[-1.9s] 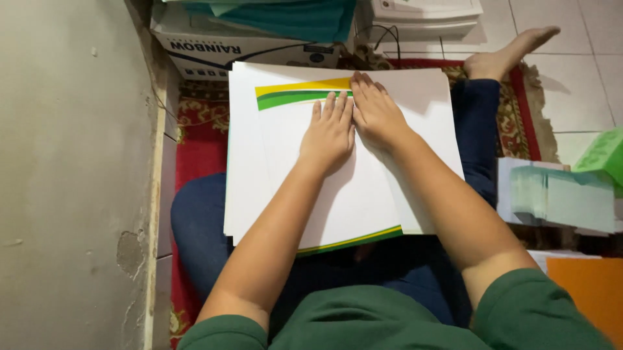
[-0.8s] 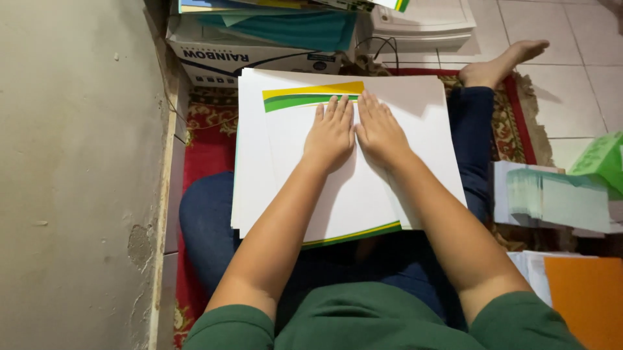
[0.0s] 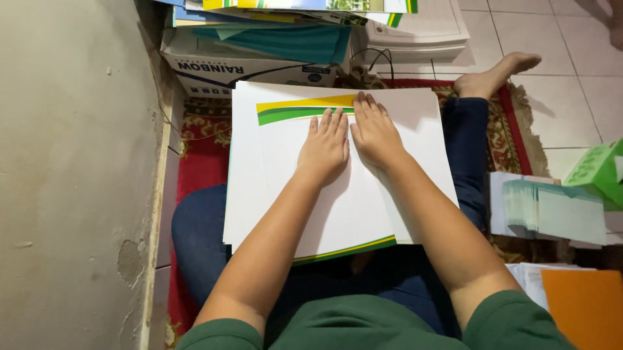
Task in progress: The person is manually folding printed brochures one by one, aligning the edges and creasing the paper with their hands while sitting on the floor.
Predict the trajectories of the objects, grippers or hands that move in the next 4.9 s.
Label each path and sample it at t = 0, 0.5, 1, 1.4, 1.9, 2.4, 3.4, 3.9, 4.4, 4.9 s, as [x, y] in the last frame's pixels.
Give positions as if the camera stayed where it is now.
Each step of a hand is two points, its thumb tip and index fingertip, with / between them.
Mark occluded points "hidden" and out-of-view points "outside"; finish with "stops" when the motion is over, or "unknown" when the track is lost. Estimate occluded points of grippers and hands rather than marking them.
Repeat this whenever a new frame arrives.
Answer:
left hand: [346, 142]/[345, 118] [350, 135]/[349, 111] [352, 137]/[349, 112] [352, 134]/[350, 109] [350, 135]/[349, 109] [368, 123]/[364, 98] [352, 134]/[344, 109] [352, 132]/[346, 107] [369, 120]/[364, 96] [357, 192]/[353, 161]
right hand: [352, 127]/[355, 100] [367, 171]/[371, 142] [357, 129]/[361, 103] [378, 194]/[380, 163] [359, 126]/[364, 98] [372, 188]/[376, 158] [356, 114]/[359, 87] [374, 186]/[378, 157] [376, 187]/[378, 157] [378, 179]/[384, 174]

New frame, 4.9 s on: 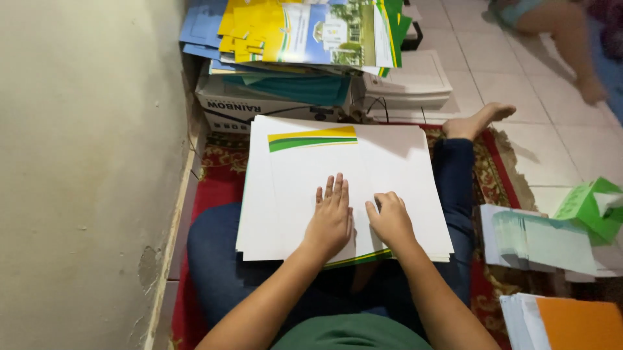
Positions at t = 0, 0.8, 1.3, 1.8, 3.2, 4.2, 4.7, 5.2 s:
white brochure with green and yellow stripes: [324, 194] [357, 34] [334, 40] stops
white brochure with green and yellow stripes: [394, 175] [394, 175] [394, 175] [394, 175] [373, 173] [320, 191] [330, 196] [330, 195]
left hand: [348, 210]/[345, 182] [349, 223]/[350, 197] [341, 292]/[362, 287] [386, 259]/[383, 262] [364, 191]/[369, 192] [273, 199]/[274, 210] [280, 201]/[281, 215] [325, 179]/[322, 173]
right hand: [367, 200]/[373, 198] [360, 16]/[359, 26] [368, 144]/[366, 127] [450, 237]/[451, 218] [367, 236]/[371, 204] [401, 202]/[391, 197] [380, 214]/[380, 193] [375, 217]/[368, 194]

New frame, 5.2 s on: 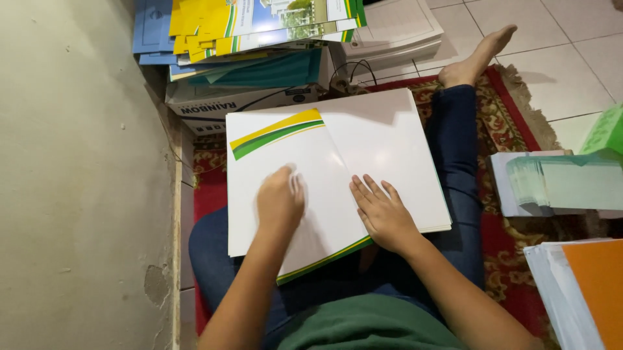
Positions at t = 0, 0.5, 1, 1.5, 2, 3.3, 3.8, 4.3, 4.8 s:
white brochure with green and yellow stripes: [307, 194] [302, 199] [305, 194] [305, 194] [304, 192] [307, 197] [297, 190] [293, 194] [300, 202]
left hand: [295, 179]/[292, 173] [310, 141]/[310, 136] [309, 135]/[301, 113] [302, 138]/[300, 115] [299, 137]/[298, 117] [305, 137]/[300, 121] [307, 138]/[308, 130] [325, 122]/[311, 103] [309, 135]/[298, 115]
right hand: [360, 208]/[349, 184] [338, 197]/[334, 170] [324, 170]/[323, 143] [319, 163]/[317, 136] [314, 160]/[310, 134] [305, 135]/[299, 111] [341, 204]/[340, 174] [344, 203]/[342, 173] [338, 194]/[334, 166]

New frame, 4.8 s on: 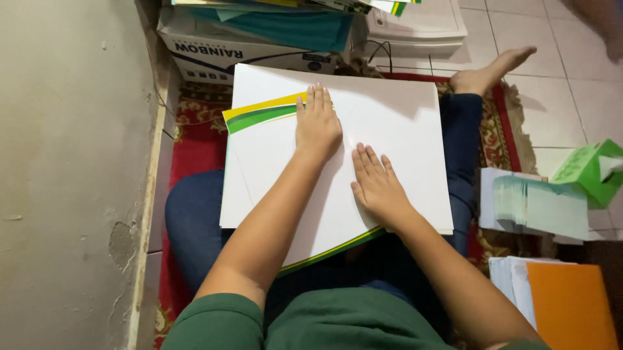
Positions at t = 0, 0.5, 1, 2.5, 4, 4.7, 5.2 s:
white brochure with green and yellow stripes: [304, 180] [302, 180] [302, 179] [301, 180] [301, 176] [310, 184] [342, 152]
left hand: [334, 112]/[325, 89] [329, 107]/[321, 88] [331, 109]/[321, 87] [330, 118]/[325, 93] [335, 117]/[329, 93] [338, 117]/[335, 93] [330, 105]/[326, 68]
right hand: [352, 180]/[353, 151] [331, 134]/[325, 102] [334, 151]/[330, 122] [337, 147]/[336, 119] [351, 188]/[353, 159] [372, 188]/[369, 178] [395, 166]/[394, 165]

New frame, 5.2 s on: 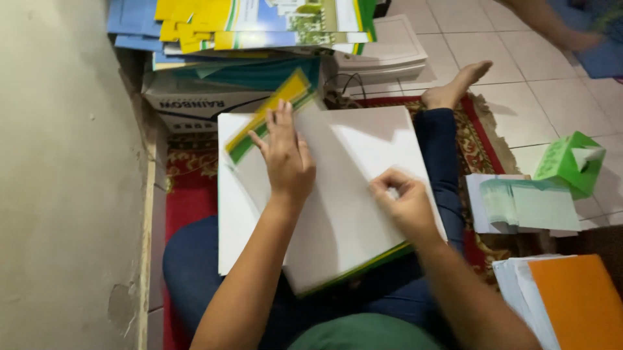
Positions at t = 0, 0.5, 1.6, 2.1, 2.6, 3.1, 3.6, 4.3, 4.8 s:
white brochure with green and yellow stripes: [316, 185] [287, 15] [293, 2] stops
white brochure with green and yellow stripes: [380, 151] [380, 151] [380, 151] [380, 151] [380, 151] [380, 151] [380, 151] [380, 151] [340, 179]
left hand: [300, 138]/[290, 104] [293, 175]/[294, 154] [329, 154]/[367, 145] [338, 197]/[333, 170] [352, 204]/[338, 174] [356, 207]/[339, 173] [241, 179]/[207, 158] [229, 178]/[207, 170] [224, 170]/[216, 166]
right hand: [372, 189]/[371, 188] outside [334, 189]/[330, 155] [401, 192]/[415, 173] [408, 195]/[417, 180] [413, 191]/[417, 186] [421, 191]/[422, 184] [415, 190]/[419, 182] [416, 189]/[425, 179]

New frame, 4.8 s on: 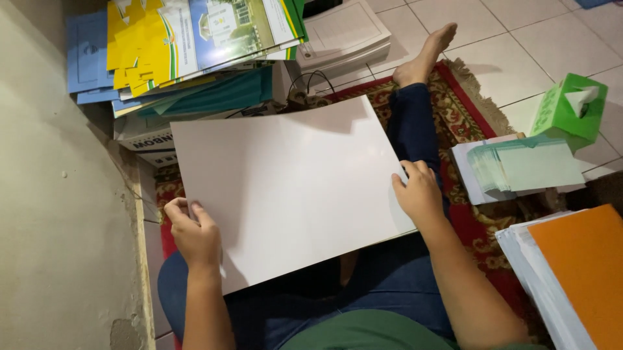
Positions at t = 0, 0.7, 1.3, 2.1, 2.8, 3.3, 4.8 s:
white brochure with green and yellow stripes: [295, 190] [322, 195] [287, 208] [273, 228] [270, 222] [268, 221] [274, 224]
left hand: [197, 202]/[188, 200] [290, 195]/[283, 172] [253, 188]/[263, 182] [208, 198]/[180, 184] [299, 164]/[292, 143] [296, 158]/[280, 139] [291, 156]/[272, 137]
right hand: [394, 177]/[402, 165] [424, 158]/[413, 142] [364, 188]/[338, 201] [318, 218]/[316, 191] [317, 219]/[309, 190] [307, 206]/[304, 181] [277, 158]/[268, 132]

